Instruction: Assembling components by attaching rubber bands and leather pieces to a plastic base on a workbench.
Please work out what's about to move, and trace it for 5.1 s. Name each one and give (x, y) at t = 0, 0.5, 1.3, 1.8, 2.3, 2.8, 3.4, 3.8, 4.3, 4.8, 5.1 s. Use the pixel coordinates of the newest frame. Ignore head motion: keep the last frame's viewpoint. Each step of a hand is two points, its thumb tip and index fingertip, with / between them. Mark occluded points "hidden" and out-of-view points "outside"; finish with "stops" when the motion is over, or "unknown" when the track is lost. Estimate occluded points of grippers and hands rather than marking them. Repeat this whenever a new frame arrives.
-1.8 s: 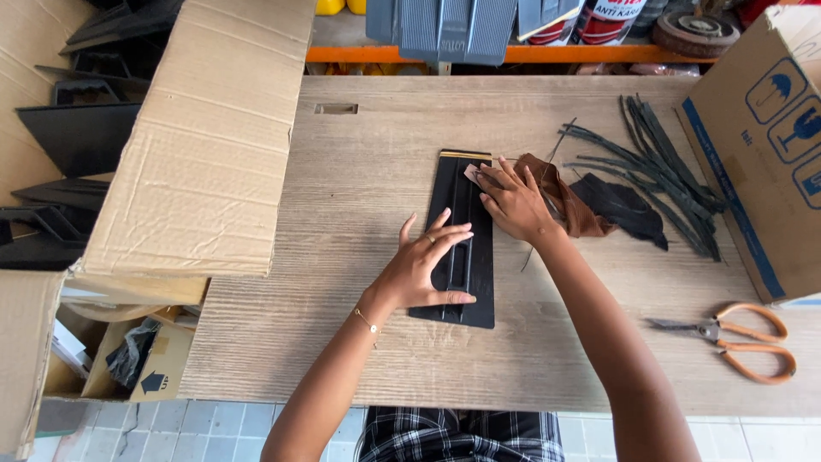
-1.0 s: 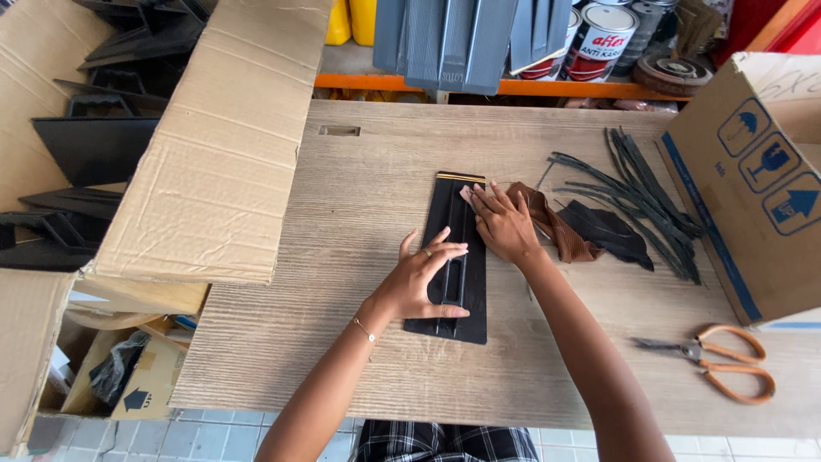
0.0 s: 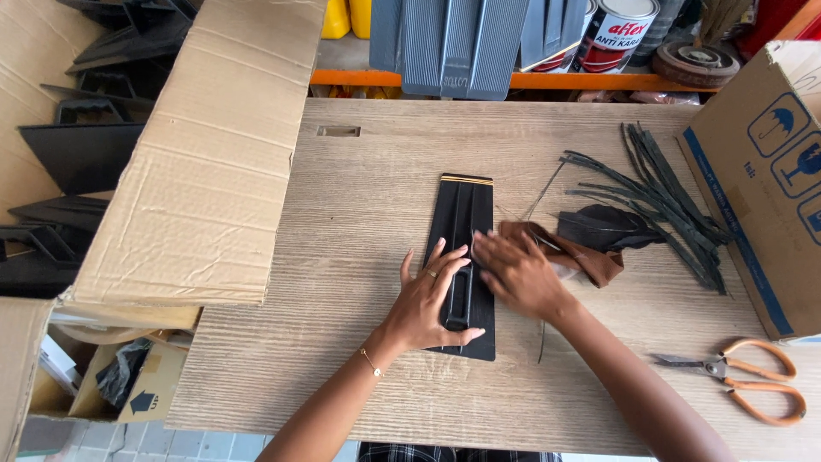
brown and black leather rag: (577, 241) (580, 243) (582, 240) (574, 251) (574, 236) (558, 253) (562, 253) (570, 253) (583, 219) (555, 244) (566, 250)
left hand: (477, 337)/(468, 265) (472, 333)/(464, 261) (471, 334)/(465, 263) (471, 334)/(466, 263) (468, 334)/(465, 262) (469, 336)/(464, 260) (468, 342)/(465, 263) (468, 343)/(466, 266) (453, 338)/(460, 266) (421, 336)/(460, 277) (430, 327)/(456, 267)
right hand: (480, 276)/(471, 248) (481, 261)/(472, 235) (470, 243)/(474, 208) (473, 297)/(475, 259) (481, 222)/(475, 199) (487, 344)/(466, 312) (480, 347)/(469, 307) (480, 335)/(474, 288) (477, 218)/(481, 190) (500, 285)/(482, 280) (467, 287)/(456, 261)

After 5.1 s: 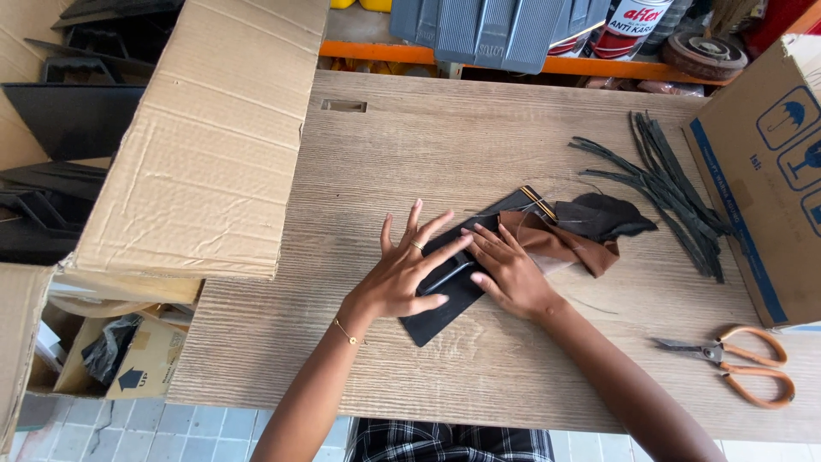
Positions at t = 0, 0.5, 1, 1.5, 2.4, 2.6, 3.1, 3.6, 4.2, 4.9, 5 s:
black plastic trowel with rubber band: (464, 261) (458, 258) (458, 257) (458, 271) (471, 279) (471, 280) (467, 276) (461, 274) (479, 284) (472, 286) (467, 286)
brown and black leather rag: (575, 234) (579, 232) (626, 234) (594, 247) (668, 268) (622, 255) (614, 255) (607, 263) (603, 285) (597, 216) (596, 218)
left hand: (438, 307)/(466, 248) (473, 282)/(456, 236) (465, 274)/(456, 241) (455, 278)/(458, 252) (447, 282)/(452, 257) (449, 279)/(454, 255) (445, 278)/(447, 240) (421, 219)/(392, 202) (494, 203)/(467, 173) (489, 218)/(499, 186) (489, 217)/(500, 183)
right hand: (475, 269)/(462, 243) (469, 279)/(468, 235) (516, 232)/(519, 199) (496, 242)/(487, 238) (553, 222)/(558, 203) (503, 261)/(498, 260) (506, 255)/(497, 256) (502, 288)/(499, 280) (511, 377)/(493, 301) (496, 224)/(484, 206) (495, 231)/(484, 211)

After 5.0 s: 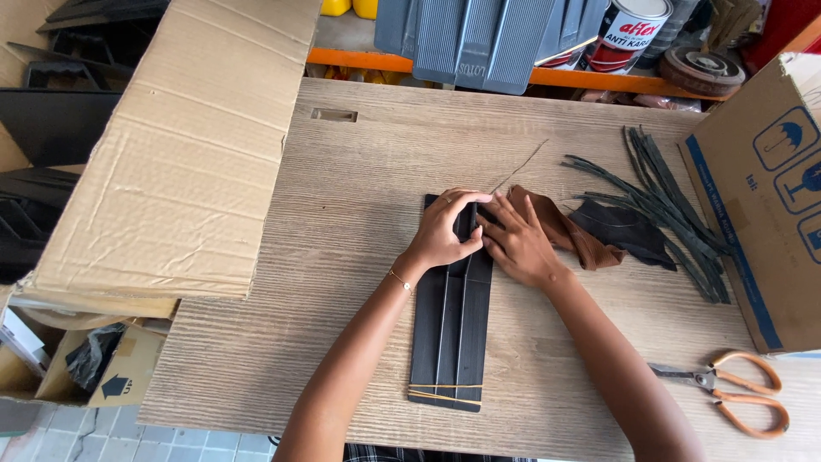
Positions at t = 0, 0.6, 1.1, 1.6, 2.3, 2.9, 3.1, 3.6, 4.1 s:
brown and black leather rag: (588, 234) (571, 278) (566, 281) (550, 285) (545, 289) (529, 301) (538, 294) (535, 295) (540, 303)
left hand: (478, 231)/(489, 197) (478, 215)/(481, 181) (478, 218)/(474, 182) (480, 219)/(475, 180) (479, 217)/(472, 179) (478, 218)/(471, 181) (479, 219)/(472, 182) stops
right hand: (484, 244)/(473, 224) (498, 358)/(474, 322) (486, 324)/(478, 295) (461, 291)/(463, 275) (446, 332)/(449, 295) (451, 383)/(441, 328) (443, 339)/(445, 284) (439, 383)/(444, 326) (458, 340)/(452, 312)

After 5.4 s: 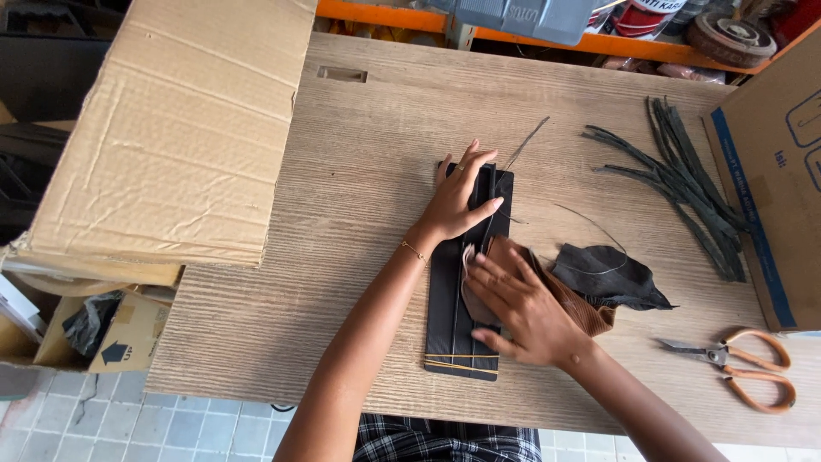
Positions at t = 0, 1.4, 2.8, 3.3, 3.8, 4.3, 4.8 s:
brown and black leather rag: (570, 285) (590, 255) (598, 233) (585, 221) (589, 224) (589, 231) (592, 225)
right hand: (474, 337)/(463, 277) (478, 272)/(489, 214) (486, 229)/(503, 176) (490, 208)/(488, 178) (489, 222)/(488, 186) stops

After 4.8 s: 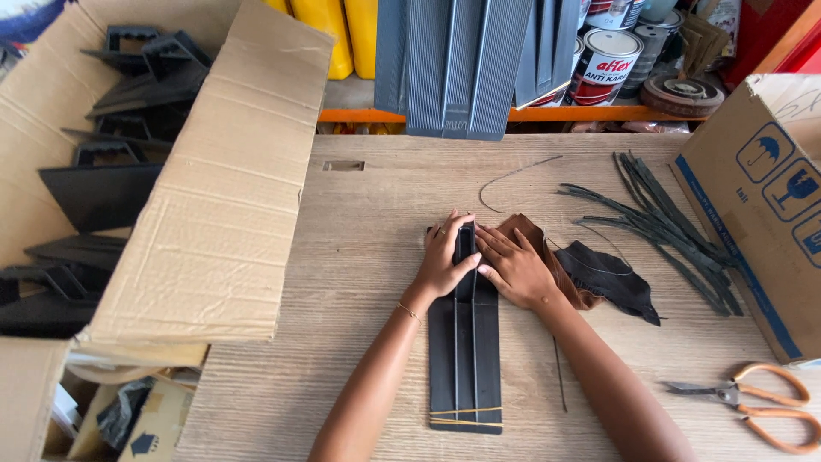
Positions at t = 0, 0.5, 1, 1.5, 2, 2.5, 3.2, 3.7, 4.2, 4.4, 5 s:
brown and black leather rag: (570, 271) (568, 262) (570, 265) (570, 266) (570, 266) (571, 270) (573, 270) (570, 269) (572, 270) (571, 270) (581, 327)
right hand: (477, 272)/(473, 240) (477, 263)/(475, 233) (479, 263)/(477, 233) (481, 265)/(477, 236) (483, 262)/(476, 236) (482, 262)/(477, 237) (480, 262)/(477, 237) (481, 262)/(477, 237) (482, 262)/(477, 238) (480, 268)/(477, 240) (495, 378)/(483, 327)

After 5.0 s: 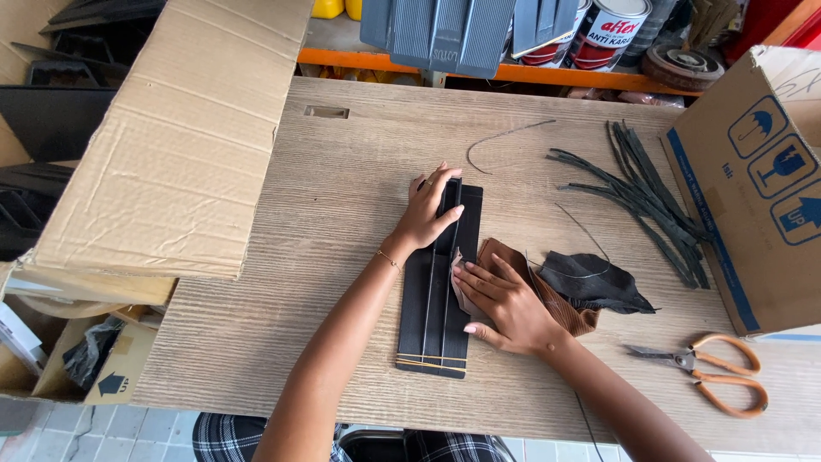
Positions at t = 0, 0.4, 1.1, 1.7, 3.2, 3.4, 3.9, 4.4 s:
black plastic trowel with rubber band: (439, 278) (437, 277) (437, 277) (433, 276) (433, 286) (420, 280) (390, 275) (393, 264)
brown and black leather rag: (552, 285) (552, 258) (547, 284) (541, 247) (552, 254) (557, 261) (581, 298) (583, 300)
left hand: (466, 209)/(461, 172) (464, 208)/(460, 171) (464, 208)/(460, 172) (461, 207)/(457, 168) (464, 210)/(454, 185) (462, 215)/(458, 186) (471, 269)/(490, 247) (464, 281)/(487, 277)
right hand: (462, 330)/(455, 281) (457, 267)/(454, 233) (456, 306)/(454, 276) (445, 241)/(450, 208) (471, 222)/(467, 195) (474, 235)/(469, 205) (494, 283)/(487, 254) (500, 302)/(484, 270)

